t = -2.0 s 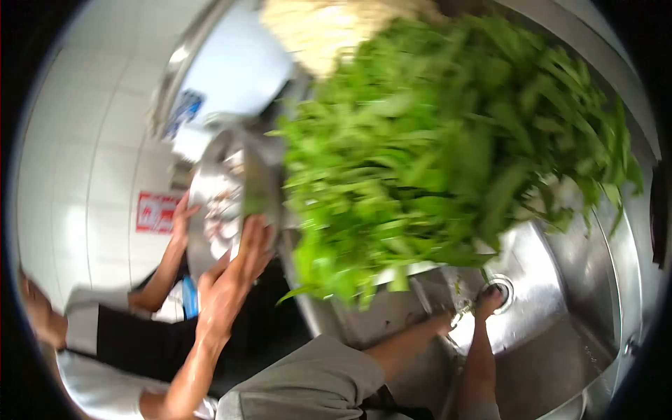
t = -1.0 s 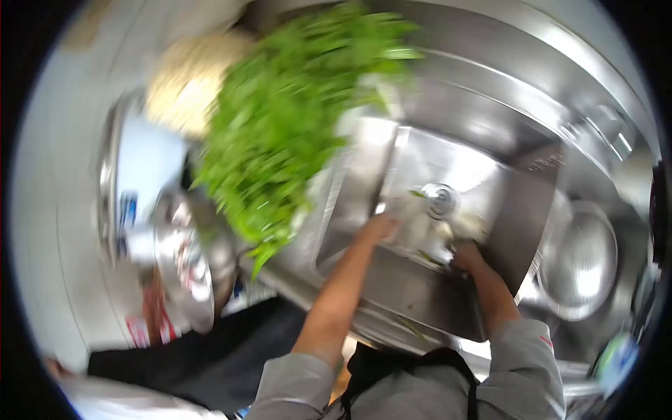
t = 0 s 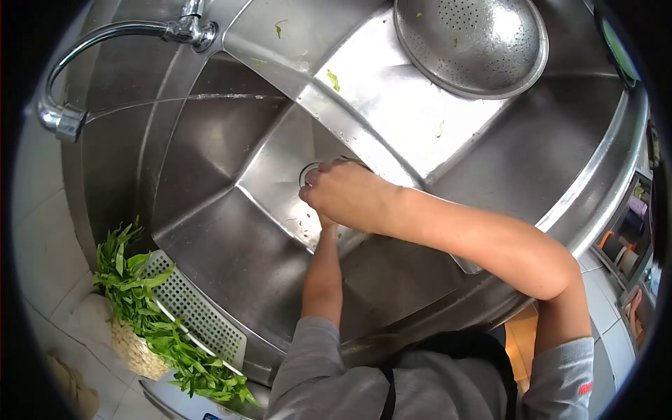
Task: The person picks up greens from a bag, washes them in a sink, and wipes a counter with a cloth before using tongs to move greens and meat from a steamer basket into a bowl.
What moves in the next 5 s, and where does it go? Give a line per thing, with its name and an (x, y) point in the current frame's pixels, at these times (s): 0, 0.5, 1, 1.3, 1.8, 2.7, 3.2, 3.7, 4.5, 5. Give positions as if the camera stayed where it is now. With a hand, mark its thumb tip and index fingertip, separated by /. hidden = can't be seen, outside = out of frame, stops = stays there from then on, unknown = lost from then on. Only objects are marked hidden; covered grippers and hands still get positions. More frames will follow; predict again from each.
small green leaf piece: (333, 80) (333, 80) (333, 80) (333, 80) (333, 80) (333, 80) (333, 80) (333, 80) (333, 80) (313, 50)
left hand: (328, 190)/(313, 182) (328, 181)/(323, 175) (326, 173)/(323, 174) (334, 182)/(330, 181) (326, 246)/(315, 242) (326, 186)/(328, 181) (360, 190)/(360, 181) (387, 204)/(386, 189) (374, 212)/(366, 205) (364, 204)/(359, 197)
right hand: (335, 203)/(321, 195) (407, 236)/(390, 213) (436, 160)/(425, 139) (434, 131)/(430, 116) (436, 113)/(433, 100) (456, 93)/(452, 80) (454, 95)/(450, 81) (466, 94)/(463, 84) (386, 109)/(385, 109) (316, 52)/(315, 49)

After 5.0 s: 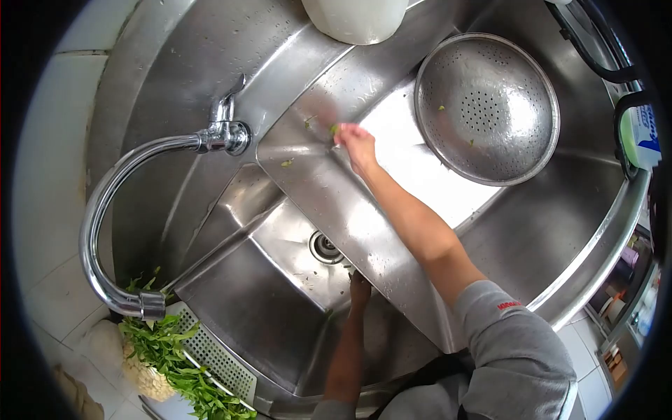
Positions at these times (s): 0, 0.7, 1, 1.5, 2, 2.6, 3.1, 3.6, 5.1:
bunch of green leaf scraps: hidden hidden hidden (374, 283) (374, 283) (374, 283) (374, 283) (374, 283) (365, 299)
small green leaf piece: (335, 131) (302, 183) hidden hidden hidden hidden hidden hidden hidden
left hand: (367, 271)/(364, 264) (367, 275)/(362, 267) (366, 278)/(366, 274) (317, 292)/(309, 289) (353, 286)/(348, 280) (370, 251)/(358, 233) (256, 233)/(256, 224) (287, 182)/(301, 158) (364, 290)/(357, 283)
right hand: (339, 136)/(337, 132) (298, 189)/(299, 184) (324, 330)/(315, 327) (394, 329)/(389, 321) (413, 289)/(410, 279) (440, 263)/(443, 254) (443, 261)/(445, 250) (432, 255)/(431, 245) (452, 248)/(452, 228)

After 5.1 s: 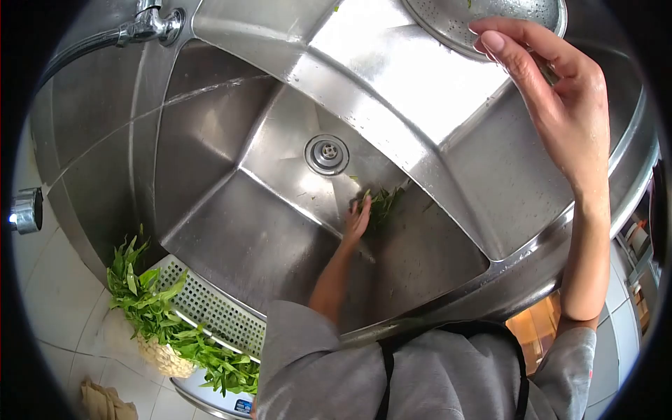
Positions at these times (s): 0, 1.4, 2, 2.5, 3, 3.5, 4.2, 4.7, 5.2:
bunch of green leaf scraps: (378, 206) (331, 223) (388, 173) (391, 163) (417, 233) (363, 356) (326, 281) (346, 277) (360, 222)
left hand: (376, 200)/(367, 194) (332, 216)/(322, 219) (401, 163)/(372, 175) (415, 173)/(407, 159) (432, 219)/(423, 203) (393, 302)/(387, 277) (348, 259)/(345, 256) (360, 265)/(359, 256) (372, 218)/(368, 210)
right hand: (488, 46)/(477, 29) (545, 60)/(530, 47) (485, 71)/(482, 66) (481, 68)/(475, 44) (482, 71)/(468, 47) (436, 219)/(420, 177) (365, 159)/(362, 156) (381, 162)/(381, 161) (385, 184)/(380, 177)

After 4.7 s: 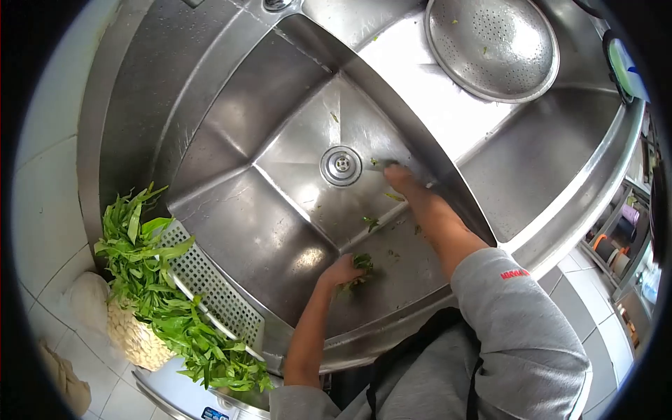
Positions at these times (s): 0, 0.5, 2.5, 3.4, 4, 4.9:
bunch of green leaf scraps: (360, 267) (372, 228) hidden hidden hidden hidden
left hand: (364, 268)/(362, 261) (374, 231)/(371, 224) (580, 86)/(576, 98) (604, 126)/(601, 110) (574, 177)/(562, 169) (290, 97)/(311, 90)
right hand: (392, 176)/(392, 176) (391, 199)/(386, 193) (586, 105)/(583, 100) (589, 108)/(589, 105) unknown

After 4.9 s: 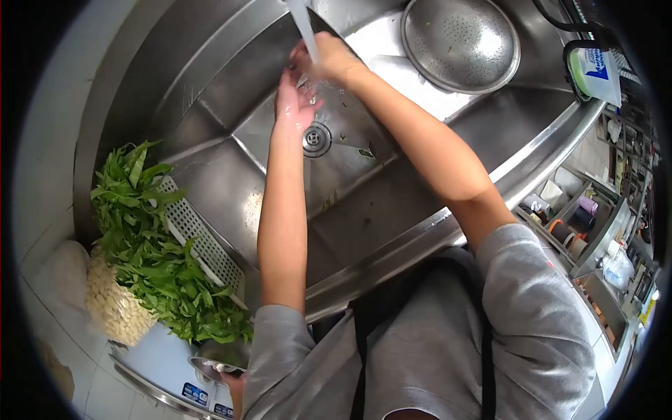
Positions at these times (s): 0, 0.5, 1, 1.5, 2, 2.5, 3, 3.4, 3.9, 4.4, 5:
left hand: (287, 72)/(304, 68) (360, 213)/(367, 212) (364, 218)/(364, 211) (315, 76)/(327, 68) (341, 204)/(339, 194) (299, 66)/(313, 58) (291, 22)/(314, 22) (240, 105)/(242, 96) (303, 225)/(303, 222) (314, 238)/(307, 231) (353, 96)/(365, 95)
right hand: (289, 59)/(295, 58) (376, 194)/(373, 187) (300, 54)/(294, 62) (322, 50)/(309, 57) (363, 191)/(363, 188) (323, 54)/(313, 57) (320, 29)/(307, 25) (274, 54)/(261, 55) (322, 59)/(315, 62) (318, 112)/(309, 119) (374, 162)/(379, 167)

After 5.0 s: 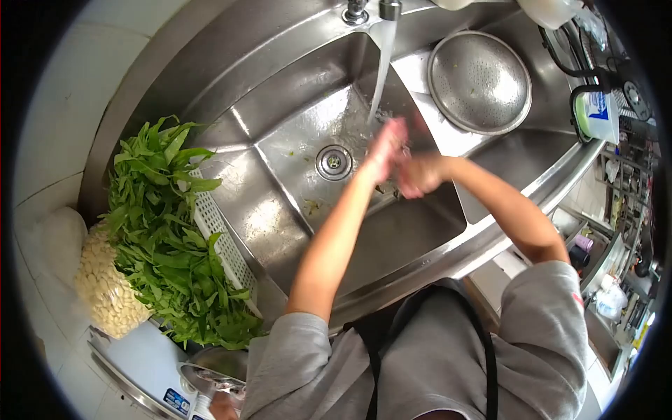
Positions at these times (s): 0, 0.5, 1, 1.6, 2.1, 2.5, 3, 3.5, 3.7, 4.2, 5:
chrome faucet lever: outside outside outside outside outside outside outside (395, 2) outside stops
left hand: (395, 122)/(401, 123) (350, 105)/(364, 105) (410, 158)/(420, 158) (355, 112)/(366, 116) (311, 138)/(311, 142) (351, 102)/(364, 109) (354, 108)/(365, 109) (407, 74)/(415, 73) (402, 118)/(405, 122) (325, 150)/(322, 153) (351, 200)/(337, 185)
right hand: (407, 184)/(411, 190) (359, 101)/(353, 104) (412, 155)/(412, 151) (364, 102)/(361, 112) (352, 124)/(345, 131) (358, 113)/(352, 122) (366, 92)/(363, 100) outside outside (390, 35)/(391, 35) (362, 168)/(360, 162)

